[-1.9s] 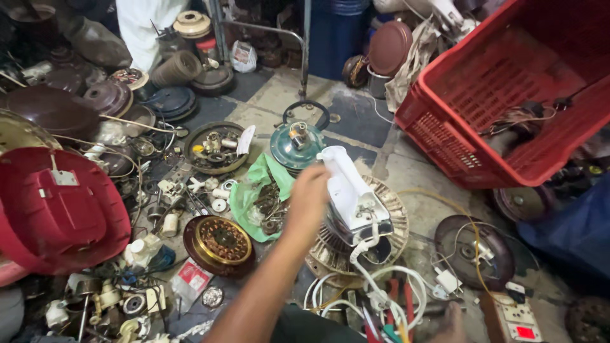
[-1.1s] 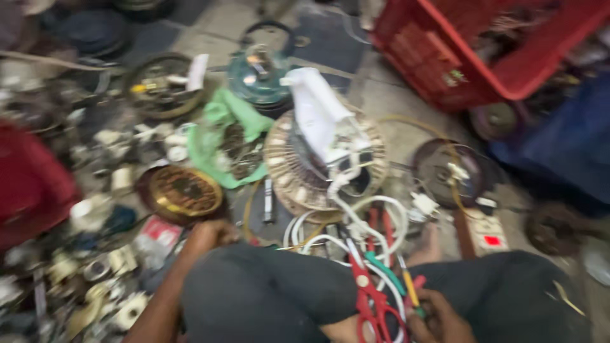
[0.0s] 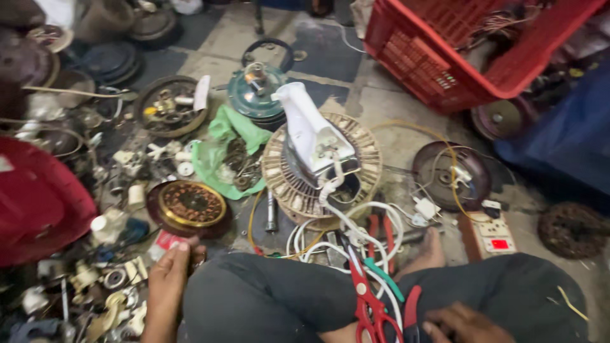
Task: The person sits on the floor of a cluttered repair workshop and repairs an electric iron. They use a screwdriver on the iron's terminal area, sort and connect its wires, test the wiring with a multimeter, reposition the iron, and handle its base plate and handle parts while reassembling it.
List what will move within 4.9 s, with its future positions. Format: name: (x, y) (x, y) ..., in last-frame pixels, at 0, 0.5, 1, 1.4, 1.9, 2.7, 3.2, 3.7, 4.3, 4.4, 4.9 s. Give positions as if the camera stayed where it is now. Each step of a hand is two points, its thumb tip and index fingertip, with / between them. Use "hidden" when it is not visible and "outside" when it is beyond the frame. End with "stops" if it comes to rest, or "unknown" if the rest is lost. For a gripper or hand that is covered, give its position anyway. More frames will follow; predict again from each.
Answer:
white power cord with plug: (360, 232) (357, 230) (368, 228) (380, 235) (382, 224) (386, 233) (380, 233) stops
yellow test lead wires: (257, 246) (257, 246) (257, 246) (257, 246) (257, 246) (257, 246) (257, 246) (257, 246) (285, 246) stops
left hand: (188, 243)/(199, 238) (349, 234)/(341, 222) (359, 234)/(362, 231) (361, 241)/(356, 223) (349, 227)/(346, 227) (349, 164)/(342, 148) (334, 282)/(331, 265) (334, 302)/(335, 294) (260, 211)/(256, 208) (254, 203)/(251, 200) (267, 222)/(253, 217)
right hand: (424, 327)/(424, 312) (365, 247)/(365, 219) (377, 222)/(371, 202) (425, 204)/(422, 195) (403, 176)/(402, 173) (397, 174)/(399, 158) (406, 241)/(403, 225) (381, 336)/(377, 299) (392, 317)/(378, 307) (392, 313)/(378, 304) (393, 322)/(381, 314)

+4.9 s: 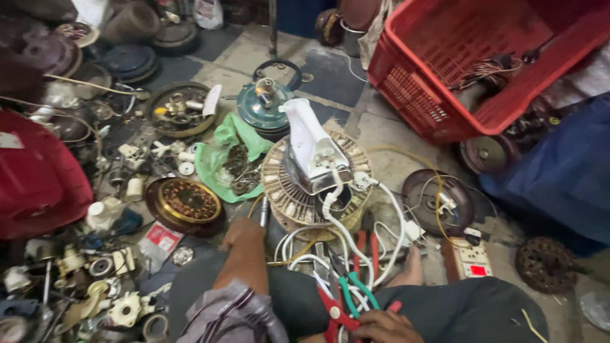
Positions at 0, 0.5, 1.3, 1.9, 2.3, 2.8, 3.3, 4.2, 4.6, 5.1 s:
white power cord with plug: (364, 252) (364, 252) (364, 252) (364, 252) (364, 252) (364, 252) (374, 232) (370, 229) (372, 245) (369, 244)
yellow test lead wires: (276, 259) (302, 232) (298, 278) (235, 276) (244, 274) (206, 222) (212, 232) (227, 230) (230, 230) (232, 228)
left hand: (260, 231)/(246, 225) (269, 212)/(271, 208) (260, 227)/(255, 217) (222, 237)/(235, 230) (211, 237)/(225, 234) (176, 251)/(185, 251) (184, 255)/(192, 254) (209, 246)/(220, 248) (214, 244)/(224, 246) (220, 243)/(231, 245)
right hand: outside/(363, 335) (339, 325)/(328, 314) (344, 266)/(326, 265) (309, 310)/(297, 298) (471, 259)/(471, 239) (474, 225)/(477, 209) (351, 186)/(348, 168) (361, 182)/(362, 164) (351, 188)/(350, 176) (351, 184)/(349, 172)

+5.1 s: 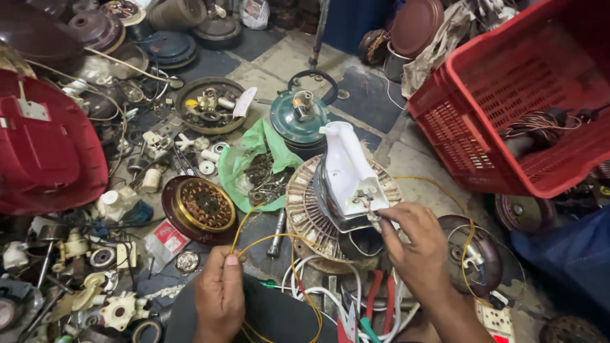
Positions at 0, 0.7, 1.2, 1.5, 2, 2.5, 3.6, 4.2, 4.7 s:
white power cord with plug: (391, 291) (394, 294) (398, 287) (392, 291) (402, 284) stops
yellow test lead wires: (250, 248) (256, 250) (257, 252) (258, 252) (260, 254) (260, 254) (208, 272) (214, 270) (217, 286)
left hand: (231, 257)/(241, 260) (239, 259)/(246, 264) (241, 259)/(248, 265) (242, 260)/(249, 266) (244, 263)/(252, 268) (243, 263)/(252, 267) (191, 256)/(200, 247) (194, 269)/(200, 263) (199, 285)/(206, 274)
right hand: (383, 222)/(384, 209) (383, 230)/(380, 216) (390, 228)/(393, 216) (394, 225)/(398, 214) (390, 210)/(386, 199) (391, 212)/(383, 202) outside (490, 302)/(490, 291) (498, 312)/(506, 311)

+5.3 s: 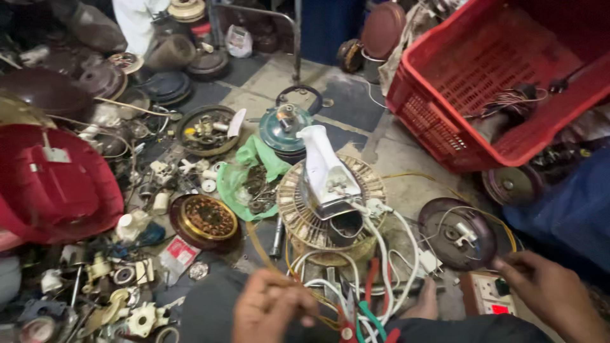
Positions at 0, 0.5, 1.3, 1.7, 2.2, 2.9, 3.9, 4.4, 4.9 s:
yellow test lead wires: (281, 276) (350, 272) (410, 302) (417, 298) (413, 296) (411, 297) (360, 301) stops
left hand: (293, 290)/(289, 283) (358, 300)/(350, 294) (336, 270)/(343, 254) (388, 271)/(391, 260) (390, 269)/(380, 249) (388, 270)/(381, 249) (289, 262)/(290, 244) (283, 259)/(282, 244) (279, 257)/(279, 242)
right hand: (495, 270)/(506, 263) (393, 290)/(383, 285) (489, 258)/(487, 252) (457, 243)/(455, 238) (435, 240)/(433, 235) (432, 240)/(432, 234) (423, 250)/(418, 241) (425, 245)/(421, 237) (429, 244)/(425, 235)

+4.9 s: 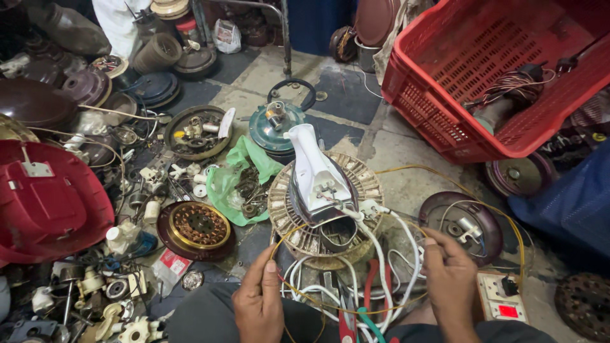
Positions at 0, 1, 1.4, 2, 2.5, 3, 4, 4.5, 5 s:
white power cord with plug: (384, 267) (384, 267) (384, 267) (384, 267) (384, 267) (384, 267) (384, 266) (381, 270) (374, 276)
yellow test lead wires: (355, 308) (360, 314) (361, 315) (361, 314) (369, 315) (320, 268) (303, 268) stops
left hand: (271, 265)/(271, 248) (295, 249)/(293, 229) (296, 246)/(299, 229) (298, 245)/(299, 228) (325, 289)/(328, 284) (323, 274)/(332, 272) (294, 257)/(303, 259) stops
right hand: (429, 242)/(425, 232) (423, 244)/(420, 234) (425, 244)/(421, 235) (425, 243)/(421, 234) (432, 279)/(435, 265) (342, 294)/(341, 283) (368, 203)/(369, 202) (376, 204)/(380, 204) (358, 220)/(359, 213)

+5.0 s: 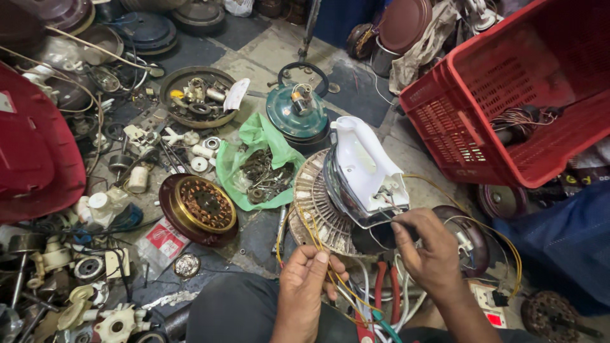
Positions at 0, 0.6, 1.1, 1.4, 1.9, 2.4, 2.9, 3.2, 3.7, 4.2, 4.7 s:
white power cord with plug: (402, 281) (404, 285) (403, 289) (404, 289) (402, 291) stops
right hand: (396, 226)/(399, 219) (390, 227)/(393, 217) (392, 234)/(391, 222) (391, 234)/(390, 221) (391, 234)/(384, 220) (385, 233)/(385, 219) (385, 232)/(386, 220) stops

